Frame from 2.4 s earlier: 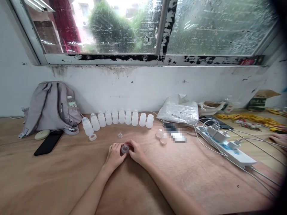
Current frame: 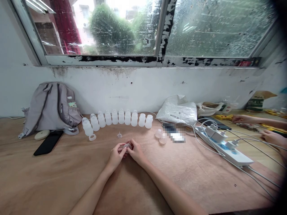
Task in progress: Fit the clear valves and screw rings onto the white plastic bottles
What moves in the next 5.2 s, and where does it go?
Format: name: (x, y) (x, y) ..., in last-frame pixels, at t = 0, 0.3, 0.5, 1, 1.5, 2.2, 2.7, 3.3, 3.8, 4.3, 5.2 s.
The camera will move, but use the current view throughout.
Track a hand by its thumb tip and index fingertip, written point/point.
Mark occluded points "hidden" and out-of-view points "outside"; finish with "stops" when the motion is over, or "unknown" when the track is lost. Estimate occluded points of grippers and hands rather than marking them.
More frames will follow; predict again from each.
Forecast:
white screw ring: (126, 147) (127, 147) (127, 147) (127, 148) (126, 147) (117, 143) (119, 143) (120, 144) (118, 143) stops
clear nipple valve: (127, 146) (127, 146) (127, 146) (127, 147) (124, 146) (114, 143) (116, 143) (117, 143) (115, 142) (114, 142) (114, 144)
white plastic bottle: (142, 121) (142, 121) (142, 121) (142, 121) (142, 121) (140, 121) (133, 142) (128, 146) (127, 147) stops
left hand: (127, 148)/(127, 145) (126, 149)/(127, 146) (126, 150)/(127, 146) (126, 151)/(127, 147) (125, 145)/(125, 144) (115, 140)/(115, 141) (117, 141)/(118, 142) (119, 141)/(118, 143) (116, 142)/(117, 138) (115, 141)/(115, 136) (115, 141)/(113, 139)
right hand: (129, 148)/(126, 145) (129, 148)/(127, 145) (129, 149)/(127, 146) (129, 149)/(128, 146) (127, 147)/(126, 144) (143, 122)/(142, 117) (133, 137)/(135, 133) (133, 150)/(128, 140) (127, 152)/(128, 144) stops

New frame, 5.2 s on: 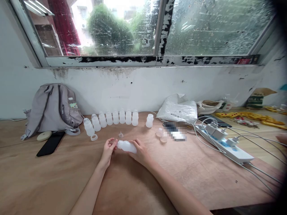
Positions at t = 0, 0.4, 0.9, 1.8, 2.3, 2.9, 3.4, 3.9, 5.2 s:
white screw ring: (119, 145) (121, 143) (115, 147) (113, 150) (114, 150) (121, 138) (119, 138) (129, 141) (136, 150)
clear nipple valve: (116, 144) (117, 142) (110, 142) (108, 146) (109, 144) (120, 134) (117, 131) (132, 138) (140, 148)
white plastic bottle: (128, 148) (129, 147) (124, 159) (121, 159) (122, 161) (126, 150) (121, 150) (124, 149) (128, 153)
clear bottle cap: (164, 139) (164, 139) (164, 139) (164, 139) (164, 139) (164, 139) (156, 137) (149, 136) (140, 148)
left hand: (117, 141)/(115, 138) (117, 140)/(117, 136) (118, 144)/(118, 141) (117, 146)/(115, 144) (118, 146)/(116, 145) (123, 142)/(127, 143) (119, 141)/(123, 140) (128, 147)/(125, 142) (132, 153)/(131, 148)
right hand: (129, 152)/(128, 142) (129, 151)/(130, 142) (125, 152)/(119, 159) (118, 162)/(121, 157) (121, 155)/(121, 158) (129, 145)/(127, 149) (157, 132)/(159, 129) (152, 132)/(152, 130) (141, 137)/(144, 147)

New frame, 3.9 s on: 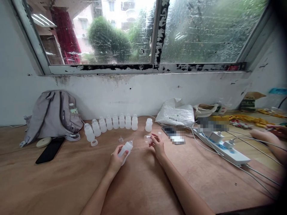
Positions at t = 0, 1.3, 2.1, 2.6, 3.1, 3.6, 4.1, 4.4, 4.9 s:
white screw ring: (129, 146) (137, 154) (135, 154) (133, 146) (136, 133) (142, 122) (141, 120) stops
clear nipple valve: (132, 142) (140, 152) (138, 152) (134, 144) (137, 130) (142, 119) (142, 118) stops
white plastic bottle: (124, 153) (129, 157) (128, 158) (129, 151) (136, 140) (141, 128) (141, 125) stops
clear bottle cap: (148, 140) (141, 152) (137, 153) (134, 145) (137, 131) (142, 120) (142, 118) stops
left hand: (128, 152)/(125, 147) (132, 157)/(131, 153) (126, 151)/(129, 155) (123, 150)/(127, 151) (124, 156)/(124, 151) (125, 155)/(128, 150) (126, 156)/(129, 150) (126, 155)/(129, 150) (108, 148)/(108, 144)
right hand: (151, 136)/(151, 134) (141, 142)/(144, 151) (138, 143)/(139, 153) (126, 156)/(128, 151) (134, 146)/(137, 141) (140, 134)/(143, 130) (140, 131)/(144, 127) (141, 131)/(144, 128) (138, 134)/(138, 134)

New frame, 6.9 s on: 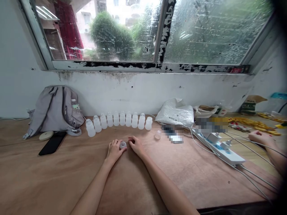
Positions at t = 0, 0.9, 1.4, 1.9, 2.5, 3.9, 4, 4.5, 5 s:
white screw ring: (123, 145) (128, 142) stops
clear nipple valve: (123, 144) (128, 141) (129, 141) (130, 142) (128, 141) stops
left hand: (126, 148)/(123, 140) (125, 138)/(126, 139) (128, 142)/(128, 141) stops
right hand: (131, 142)/(128, 138) (129, 142)/(130, 142) (130, 141)/(132, 142) (130, 143)/(132, 141) (128, 141)/(130, 142) (134, 140)/(133, 136) (138, 138)/(139, 133) (146, 129)/(153, 124) (145, 127)/(152, 124)

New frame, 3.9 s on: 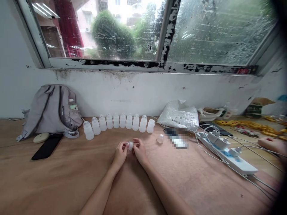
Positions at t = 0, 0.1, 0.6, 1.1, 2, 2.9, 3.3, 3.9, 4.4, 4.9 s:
white screw ring: (131, 146) (130, 146) (130, 148) (130, 148) (119, 142) (123, 141) (125, 143) stops
clear nipple valve: (128, 145) (127, 146) (127, 147) (127, 147) (116, 142) (120, 142) (122, 144) stops
white plastic bottle: (151, 127) (151, 127) (150, 127) (150, 126) (128, 145) (134, 143) (136, 143) (137, 143) (137, 147) (136, 147)
left hand: (127, 145)/(128, 144) (127, 145)/(128, 145) (126, 146)/(127, 146) (127, 147)/(128, 145) (117, 141)/(118, 141) (121, 143)/(121, 139) (122, 143)/(119, 137) (123, 143)/(122, 141) (124, 144)/(121, 139) (126, 145)/(123, 140)
right hand: (134, 145)/(134, 140) (139, 142)/(140, 137) (147, 132)/(155, 127) (147, 130)/(154, 127) (131, 149)/(131, 141) (137, 142)/(138, 137) (138, 141)/(139, 138) (139, 141)/(139, 138) (140, 140)/(140, 145) (139, 141)/(138, 146)

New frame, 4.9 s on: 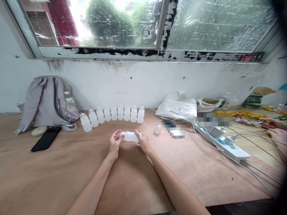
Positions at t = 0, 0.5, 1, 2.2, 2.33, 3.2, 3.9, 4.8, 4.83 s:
white screw ring: (123, 136) (113, 142) (113, 138) (129, 133) (131, 136) (136, 140) (137, 141) (131, 128) (131, 129)
clear nipple valve: (119, 136) hidden hidden (131, 128) (133, 131) (138, 137) (140, 140) (132, 125) (131, 126)
white plastic bottle: (133, 137) (122, 144) (121, 143) (124, 144) (125, 145) (128, 147) (129, 146) (130, 137) (131, 135)
clear bottle cap: (158, 130) (158, 130) (158, 130) (143, 128) (141, 129) (138, 138) (139, 140) (132, 126) (131, 126)
left hand: (124, 135)/(121, 131) (115, 133)/(114, 135) (115, 132)/(113, 132) (129, 138)/(126, 134) (129, 139)/(128, 136) (134, 145)/(133, 140) (136, 146)/(135, 141) (126, 137)/(127, 134) (127, 137)/(127, 134)
right hand: (136, 131)/(135, 136) (121, 145)/(124, 143) (122, 141)/(124, 143) (148, 126)/(147, 124) (145, 127)/(144, 124) (139, 131)/(142, 137) (141, 135)/(143, 139) (127, 139)/(130, 132) (128, 139)/(131, 131)

